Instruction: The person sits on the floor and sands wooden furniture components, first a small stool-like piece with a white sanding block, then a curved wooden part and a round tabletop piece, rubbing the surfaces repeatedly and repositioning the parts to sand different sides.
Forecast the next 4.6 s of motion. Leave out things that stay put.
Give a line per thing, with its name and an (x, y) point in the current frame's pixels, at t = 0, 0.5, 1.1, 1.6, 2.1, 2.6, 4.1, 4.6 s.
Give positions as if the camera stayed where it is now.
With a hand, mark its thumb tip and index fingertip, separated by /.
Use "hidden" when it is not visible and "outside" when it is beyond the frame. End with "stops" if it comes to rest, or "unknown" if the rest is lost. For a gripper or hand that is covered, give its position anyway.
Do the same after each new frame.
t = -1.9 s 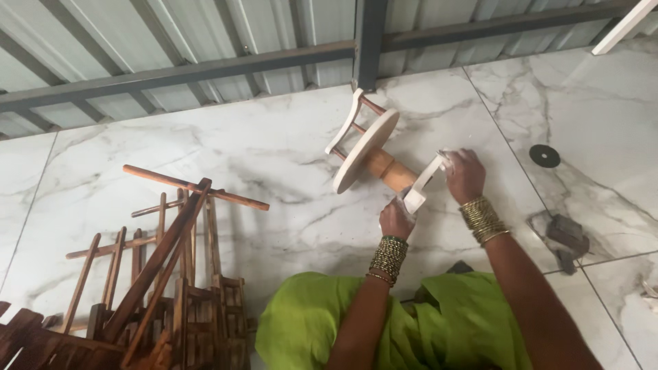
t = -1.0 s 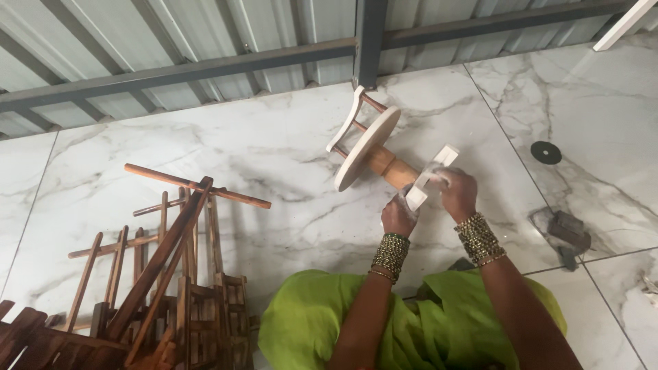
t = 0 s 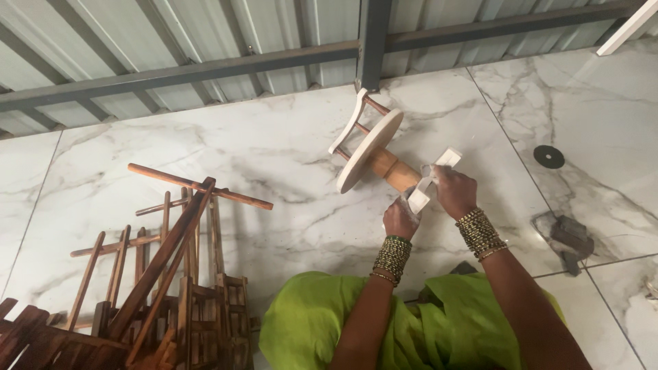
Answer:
small round wooden pedestal stool with backrest: (383, 162) (382, 162) (394, 173) (391, 178) (392, 178) (392, 178) (385, 166) (384, 162)
dusty white-grey sandpaper: (429, 177) (456, 164) (428, 189) (493, 169) (524, 175) (566, 182) (445, 177) (437, 165)
left hand: (419, 207)/(412, 187) (423, 207)/(412, 184) (339, 173)/(378, 148) (316, 149)/(357, 127) (315, 143)/(353, 122) (315, 159)/(307, 150) (407, 202)/(389, 176) (409, 210)/(400, 185)
right hand: (438, 176)/(433, 166) (452, 166)/(459, 154) (427, 188)/(422, 172) (512, 158)/(498, 152) (553, 157)/(534, 140) (576, 173)/(577, 154) (444, 174)/(446, 165) (439, 171)/(429, 157)

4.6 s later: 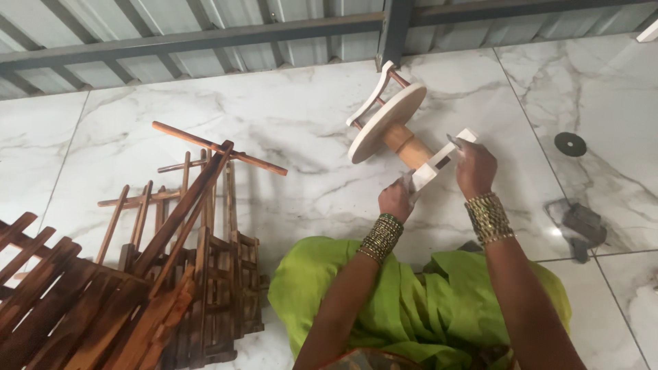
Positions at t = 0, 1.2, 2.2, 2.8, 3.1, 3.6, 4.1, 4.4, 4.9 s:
dusty white-grey sandpaper: (455, 145) (467, 145) (407, 188) (427, 171) (432, 166) (435, 171) (439, 166) (436, 168) (441, 167)
left hand: (422, 190)/(415, 164) (422, 189)/(414, 162) (405, 186)/(411, 163) (390, 184)/(411, 166) (394, 183)/(409, 167) (398, 186)/(407, 169) (399, 189)/(403, 171) (419, 191)/(409, 167) (421, 189)/(412, 167)
right hand: (457, 152)/(448, 136) (458, 153)/(454, 150) (407, 204)/(402, 185) (427, 190)/(425, 169) (426, 190)/(422, 169) (440, 178)/(431, 160) (444, 176)/(432, 161) (443, 183)/(429, 161) (441, 166)/(435, 157)

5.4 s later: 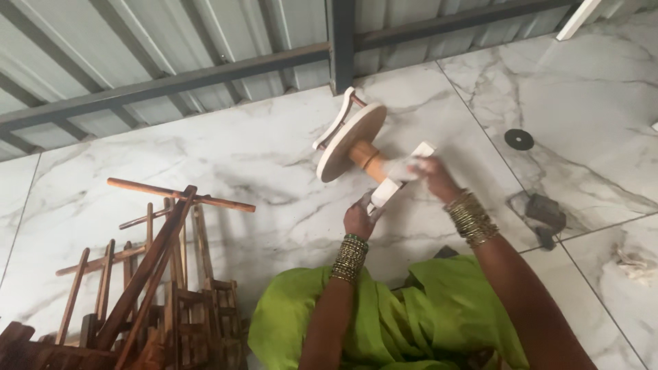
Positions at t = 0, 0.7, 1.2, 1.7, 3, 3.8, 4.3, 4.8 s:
dusty white-grey sandpaper: (402, 170) (424, 155) (423, 162) (438, 150) (438, 154) (432, 151) (436, 140) (431, 147)
right hand: (404, 162)/(402, 161) (418, 157)/(414, 144) (425, 169)/(419, 151) (430, 159)/(429, 137) (423, 170)/(422, 149) (421, 167)/(417, 150) (428, 156)/(427, 155) (421, 163)/(419, 157)

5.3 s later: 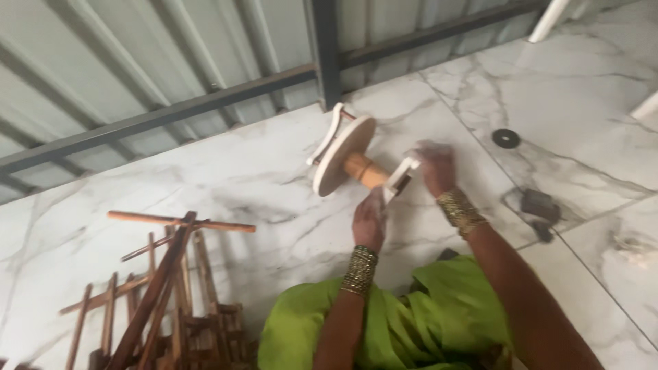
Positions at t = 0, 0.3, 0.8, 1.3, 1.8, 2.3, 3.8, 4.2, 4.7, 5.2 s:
small round wooden pedestal stool with backrest: (358, 166) (359, 166) (359, 166) (360, 165) (344, 173) (348, 172) (345, 170) (341, 173) (350, 167) (349, 168)
dusty white-grey sandpaper: (425, 154) (396, 178) (404, 169) (394, 186) (359, 210) (368, 201) (398, 160) (370, 184) (386, 176) (381, 175)
left hand: (385, 210)/(377, 183) (380, 208)/(374, 186) (380, 206)/(375, 186) (382, 207)/(374, 186) (364, 212)/(354, 199) (375, 212)/(359, 205) (382, 209)/(351, 179) (352, 215)/(345, 211) (366, 212)/(354, 199) (371, 214)/(357, 202)
right hand: (412, 155)/(401, 149) (391, 182)/(382, 174) (402, 166)/(395, 163) (390, 189)/(384, 177) (358, 218)/(350, 206) (369, 210)/(358, 199) (401, 165)/(390, 152) (372, 193)/(364, 179) (390, 186)/(379, 177) (385, 181)/(374, 173)

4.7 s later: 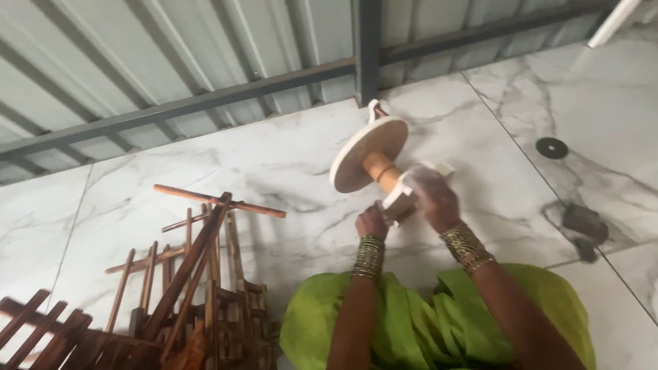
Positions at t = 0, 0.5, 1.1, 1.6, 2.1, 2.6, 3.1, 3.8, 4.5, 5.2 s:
small round wooden pedestal stool with backrest: (379, 166) (379, 167) (377, 166) (377, 168) (377, 166) (367, 172) stops
dusty white-grey sandpaper: (416, 178) (412, 177) (447, 165) (429, 170) (425, 163) (401, 181) (519, 174) outside outside (581, 126)
small round wooden pedestal stool with white-patched base: hidden hidden hidden hidden hidden hidden outside outside outside (652, 205)
left hand: (392, 212)/(381, 198) (397, 215)/(384, 202) (394, 217)/(381, 204) (395, 217)/(381, 204) (394, 215)/(380, 196) (396, 201)/(380, 184) (393, 205)/(382, 192) (393, 205)/(382, 194) stops
right hand: (419, 188)/(409, 179) (415, 184)/(405, 174) (452, 167)/(444, 156) (426, 180)/(419, 163) (425, 165)/(416, 152) (398, 175)/(395, 167) (516, 166)/(511, 155) outside outside (595, 113)/(635, 103)

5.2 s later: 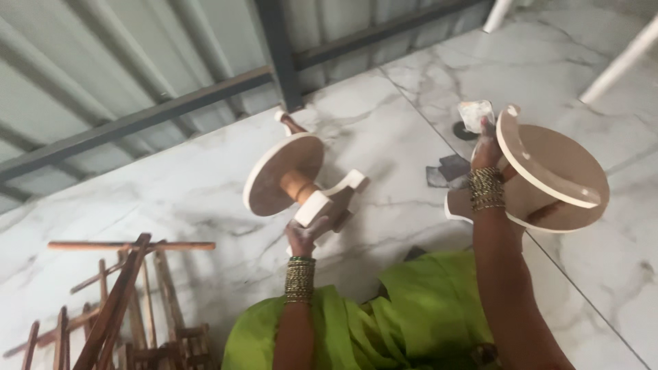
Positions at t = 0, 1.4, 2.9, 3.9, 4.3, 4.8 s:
small round wooden pedestal stool with backrest: (296, 185) (306, 176) (292, 189) (296, 186) (301, 178) (302, 179)
dusty white-grey sandpaper: (475, 115) (336, 190) (339, 191) (369, 181) (365, 183) (378, 179)
small round wooden pedestal stool with white-patched base: (535, 183) (463, 154) stops
left hand: (328, 214)/(317, 204) (347, 190)/(331, 189) (328, 218)/(305, 206) (324, 219)/(293, 186) (326, 202)/(320, 179) (365, 177)/(354, 152)
right hand: (483, 103)/(513, 90) (340, 200)/(329, 186) (337, 205)/(328, 180) (364, 174)/(368, 167) (365, 183)/(357, 163) (366, 174)/(364, 166)

